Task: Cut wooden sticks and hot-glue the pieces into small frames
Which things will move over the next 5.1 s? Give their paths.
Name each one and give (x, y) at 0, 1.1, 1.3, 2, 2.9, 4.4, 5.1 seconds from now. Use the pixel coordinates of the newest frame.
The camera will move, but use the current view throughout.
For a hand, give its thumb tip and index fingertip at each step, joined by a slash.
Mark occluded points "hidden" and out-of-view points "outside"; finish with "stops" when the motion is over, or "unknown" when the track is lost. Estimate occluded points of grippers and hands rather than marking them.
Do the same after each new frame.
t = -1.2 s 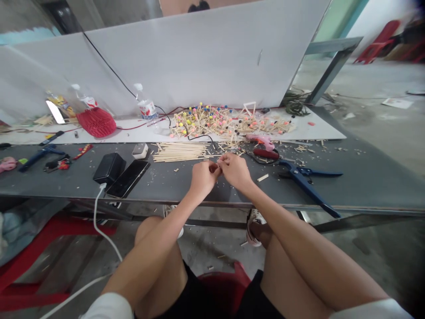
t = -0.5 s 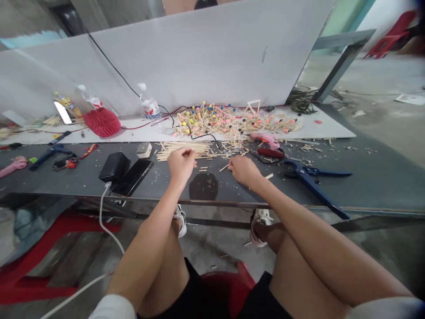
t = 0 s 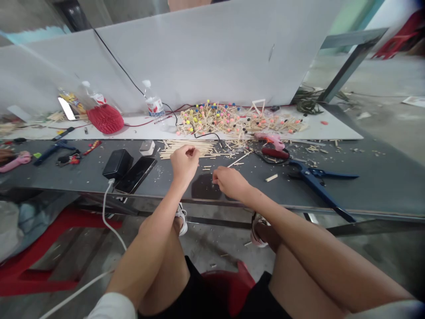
pink hot glue gun: (272, 139) (272, 139) (272, 139) (272, 139) (271, 138) (283, 122) (270, 142)
short wooden stick piece: hidden (227, 154) (229, 154) (231, 152) (243, 162) hidden hidden
left hand: (199, 150)/(200, 153) (225, 154)/(223, 159) (224, 155)/(223, 154) (231, 154)/(229, 165) (232, 155)/(232, 158) (228, 151)/(227, 155) (225, 151)/(225, 155)
right hand: (218, 181)/(216, 183) (229, 152)/(229, 156) (232, 151)/(233, 155) (234, 150)/(232, 150) (279, 138)/(289, 148) (289, 132)/(275, 133) (253, 153)/(253, 150)

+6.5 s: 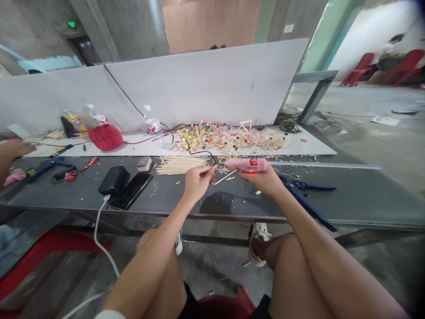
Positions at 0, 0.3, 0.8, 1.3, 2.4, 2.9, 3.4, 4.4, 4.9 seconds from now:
pink hot glue gun: (250, 165) (253, 162) (268, 155) (255, 155) stops
right hand: (240, 175)/(242, 175) (240, 170)/(244, 173) (260, 159)/(264, 158) (262, 153)/(264, 154) (229, 166)/(227, 164) (225, 167)/(224, 171) stops

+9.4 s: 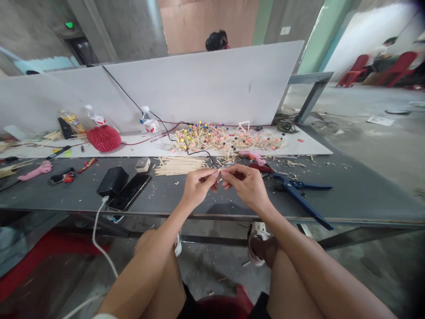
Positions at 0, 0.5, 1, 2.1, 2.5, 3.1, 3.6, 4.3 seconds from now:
left hand: (219, 174)/(223, 176) (220, 175)/(224, 178) (221, 175)/(222, 181) (222, 176)/(222, 182) stops

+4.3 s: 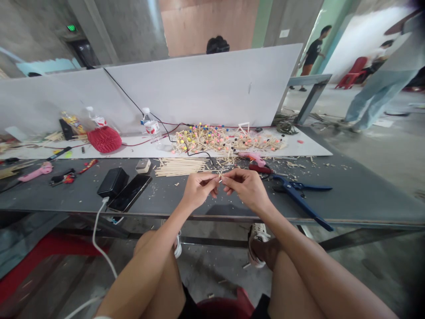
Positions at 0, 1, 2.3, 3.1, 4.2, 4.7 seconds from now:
right hand: (220, 178)/(221, 180) (220, 178)/(222, 181) (220, 179)/(222, 182) (223, 178)/(223, 178) (224, 181)/(224, 177) (223, 187)/(222, 185)

